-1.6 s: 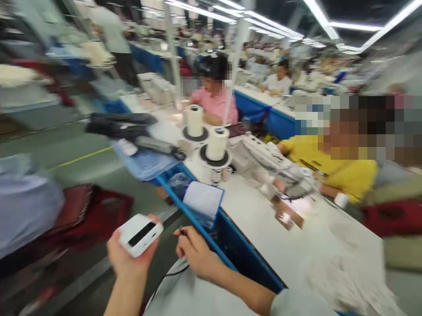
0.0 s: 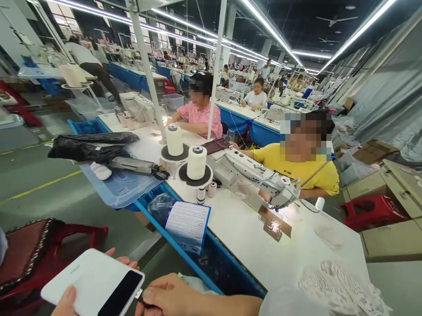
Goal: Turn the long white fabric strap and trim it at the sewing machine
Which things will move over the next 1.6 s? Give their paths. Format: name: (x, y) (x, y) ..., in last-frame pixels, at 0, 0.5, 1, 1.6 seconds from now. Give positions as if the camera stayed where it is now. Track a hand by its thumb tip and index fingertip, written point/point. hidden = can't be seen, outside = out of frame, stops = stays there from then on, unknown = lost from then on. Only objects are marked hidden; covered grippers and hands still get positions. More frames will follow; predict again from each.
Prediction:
white power bank with black display: (94, 285) (104, 288) (102, 293) (113, 275)
black charging cable: (148, 305) outside outside outside
left hand: (79, 283)/(106, 257) (83, 279)/(121, 251) (65, 290)/(116, 253) (83, 274)/(120, 250)
right hand: (135, 299)/(139, 315) (134, 297)/outside (135, 299)/outside (144, 279)/(135, 300)

